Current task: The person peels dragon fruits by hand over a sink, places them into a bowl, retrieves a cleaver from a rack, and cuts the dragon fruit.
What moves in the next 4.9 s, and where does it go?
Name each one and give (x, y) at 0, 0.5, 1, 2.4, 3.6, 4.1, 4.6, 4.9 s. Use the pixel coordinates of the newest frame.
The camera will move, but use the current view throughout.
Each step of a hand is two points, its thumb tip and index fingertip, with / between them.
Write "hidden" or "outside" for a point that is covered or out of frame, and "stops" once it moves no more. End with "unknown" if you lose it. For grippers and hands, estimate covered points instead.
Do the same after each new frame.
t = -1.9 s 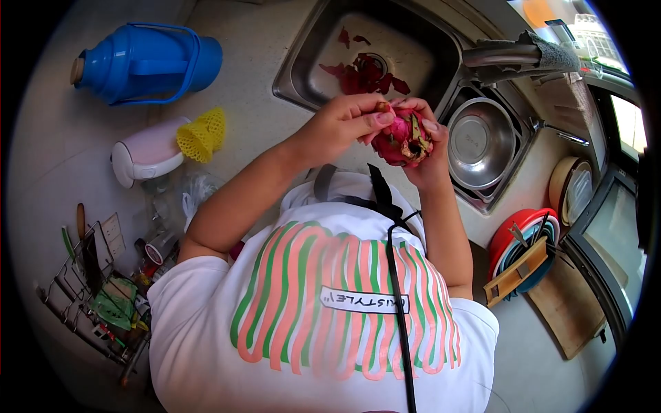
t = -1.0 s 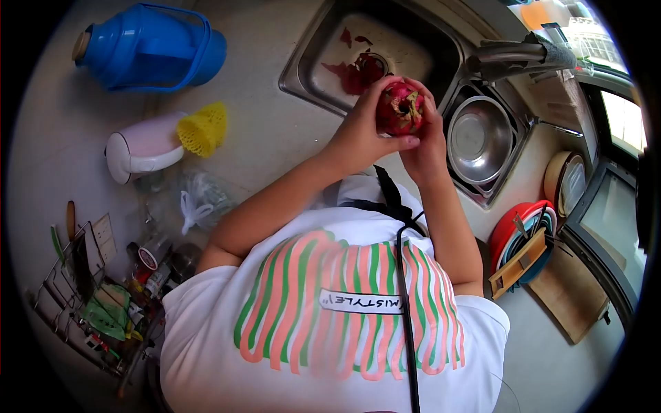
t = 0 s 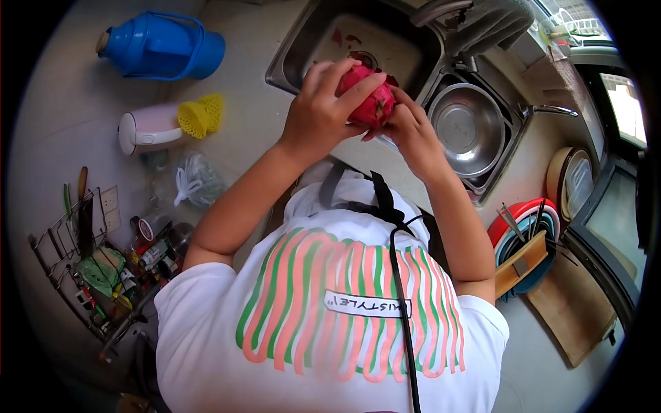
pink dragon fruit: (367, 97) (355, 92) (332, 77) (348, 72) (340, 91) (346, 88) (351, 88) (346, 83)
left hand: (362, 118)/(383, 76) (358, 113)/(347, 58) (321, 51)/(342, 59) (322, 54)/(320, 55) (326, 76)/(312, 78) (329, 74)/(314, 76) (335, 77)/(322, 74) (328, 67)/(315, 69)
right hand: (393, 104)/(374, 87) (381, 83)/(363, 69) (356, 82)/(360, 82) (374, 51)/(354, 52) (357, 67)/(343, 70) (362, 66)/(348, 69) (364, 59)/(353, 65) (361, 56)/(346, 64)

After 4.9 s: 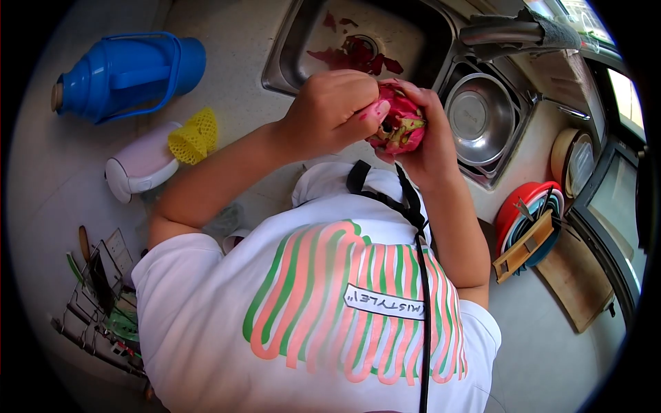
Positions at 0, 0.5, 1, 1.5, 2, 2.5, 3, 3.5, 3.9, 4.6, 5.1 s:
pink dragon fruit: (398, 122) (394, 120) (396, 118) (403, 115) (415, 109) (415, 115) (416, 108) (414, 106) (417, 107) (409, 104) (407, 110)
left hand: (380, 105)/(362, 107) (370, 94)/(358, 105) (371, 72)/(361, 102) (376, 59)/(354, 69) (395, 115)/(373, 105) (392, 114)/(374, 118) (397, 111)/(375, 113) (398, 107)/(399, 83) (401, 106)/(403, 76) (397, 105)/(378, 98) (389, 107)/(381, 101)
right hand: (412, 85)/(388, 88) (420, 89)/(386, 84) (427, 95)/(389, 79) (432, 99)/(407, 79) (433, 99)/(429, 78) (437, 104)/(426, 82) (443, 98)/(430, 75) (442, 95)/(428, 71) (451, 94)/(424, 73) (442, 91)/(415, 77) (432, 90)/(408, 86)

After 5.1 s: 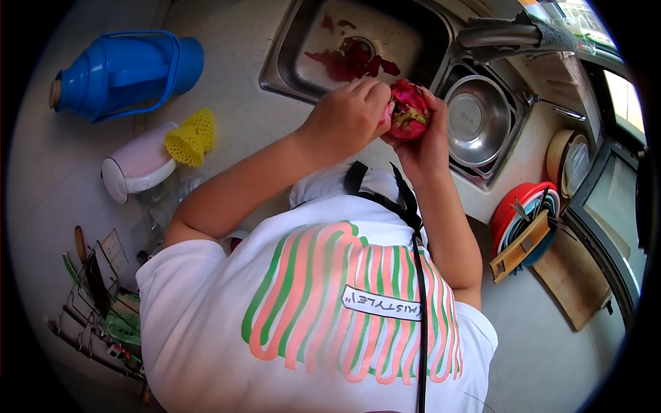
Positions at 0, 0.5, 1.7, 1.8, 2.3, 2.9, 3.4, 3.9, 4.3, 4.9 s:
pink dragon fruit: (406, 110) (402, 108) (400, 109) (400, 109) (399, 107) (395, 106) (396, 94) (400, 100) (412, 93) (414, 94)
strip of dragon fruit peel: hidden hidden hidden hidden hidden hidden hidden (378, 94) (369, 81) (345, 70)
left hand: (388, 108)/(380, 101) (387, 108)/(369, 100) (373, 101)/(361, 110) (374, 99)/(362, 108) (366, 89)/(360, 106) (367, 86)/(356, 102) (372, 89)/(359, 90) (377, 84)/(368, 99) (352, 60)/(363, 82) (327, 44)/(322, 71)
right hand: (430, 91)/(407, 87) (433, 86)/(406, 79) (432, 86)/(395, 82) (430, 86)/(393, 78) (431, 84)/(395, 77) (428, 86)/(388, 78) (434, 77)/(393, 68) (434, 84)/(396, 74) (450, 83)/(401, 66) (443, 84)/(395, 61)

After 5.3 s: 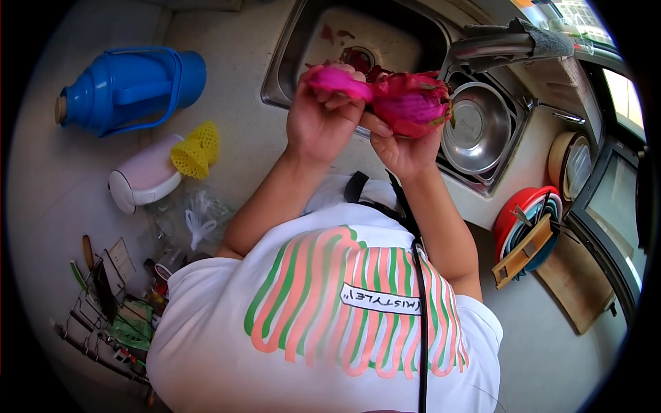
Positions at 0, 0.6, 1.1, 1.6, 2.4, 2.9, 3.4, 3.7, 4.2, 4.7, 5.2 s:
pink dragon fruit: (410, 104) (400, 137) (398, 130) (390, 133) (403, 150) (402, 140) (418, 127) (418, 124) (398, 139) (392, 135) (392, 134)
strip of dragon fruit peel: (337, 83) (263, 14) (290, 48) (311, 78) stops
strip of dragon fruit peel: hidden hidden hidden hidden (372, 134) (365, 112) (371, 96) (376, 93) (374, 112) (377, 106) (357, 90)
left hand: (316, 64)/(313, 84) (255, 19)/(252, 34) (361, 96)/(356, 92) (377, 115)/(376, 104) (358, 109)/(372, 113) (345, 89)/(357, 89) (341, 75)/(351, 76) (361, 81)/(376, 72) (371, 112)/(377, 97) (375, 105)/(383, 91) (362, 85)/(372, 86)
right hand: (442, 89)/(394, 73) (423, 103)/(379, 107) (426, 113)/(387, 114) (413, 116)/(383, 119) (431, 129)/(387, 123) (437, 129)/(397, 113) (451, 120)/(413, 101) (447, 116)/(413, 97) (428, 123)/(395, 113) (409, 109)/(385, 107) (416, 111)/(386, 105)

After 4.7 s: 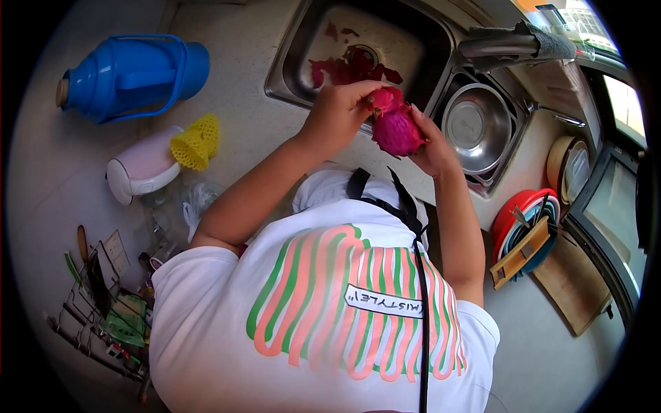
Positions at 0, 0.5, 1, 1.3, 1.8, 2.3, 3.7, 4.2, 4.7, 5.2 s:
pink dragon fruit: (398, 130) (397, 130) (407, 129) (407, 130) (393, 138) (388, 133) (383, 128) (381, 132) (387, 127) (386, 126)
strip of dragon fruit peel: (384, 100) (365, 84) (338, 66) hidden hidden hidden hidden hidden hidden hidden
left hand: (382, 100)/(390, 86) (370, 79)/(379, 81) (348, 70)/(352, 70) (384, 98)/(388, 70) (375, 122)/(392, 104) (363, 115)/(384, 105) (358, 106)/(382, 97) (363, 106)/(376, 101) (361, 108)/(372, 96) (361, 114)/(368, 101)
right hand: (415, 106)/(390, 103) (421, 108)/(391, 101) (434, 112)/(399, 104) (428, 114)/(407, 104) (407, 117)/(391, 112) (393, 112)/(386, 112) (394, 105)/(381, 109) (390, 109)/(380, 111) (399, 103)/(386, 106) (389, 106)/(384, 106)

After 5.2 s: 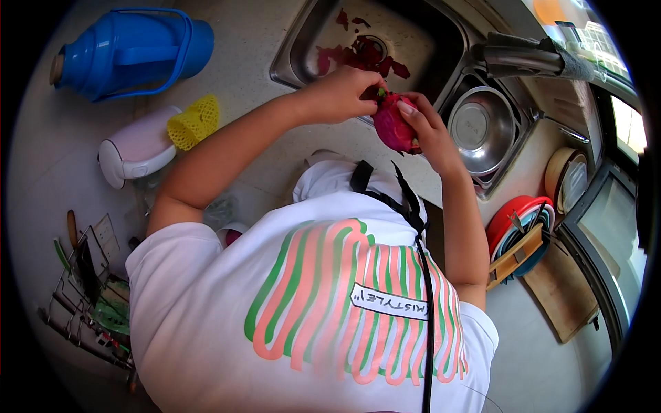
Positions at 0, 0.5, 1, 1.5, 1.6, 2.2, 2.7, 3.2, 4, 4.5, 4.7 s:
pink dragon fruit: (398, 122) (400, 125) (398, 119) (399, 124) (403, 125) (422, 129) (405, 113) (408, 114) (413, 128) (431, 127) (437, 131)
left hand: (374, 107)/(381, 94) (374, 103)/(382, 92) (371, 104)/(381, 95) (370, 106)/(377, 100) (373, 105)/(380, 101) (387, 104)/(396, 108) (380, 91)/(386, 85) (394, 98)/(393, 84) (376, 65)/(396, 69) (384, 67)/(407, 70) (384, 70)/(409, 70)
right hand: (404, 102)/(398, 101) (418, 99)/(400, 95) (417, 96)/(400, 92) (418, 98)/(400, 98) (422, 98)/(400, 96) (438, 94)/(384, 115) (442, 87)/(396, 84) (437, 92)/(403, 85) (456, 122)/(401, 95) (474, 126)/(420, 91) (474, 130)/(427, 102)

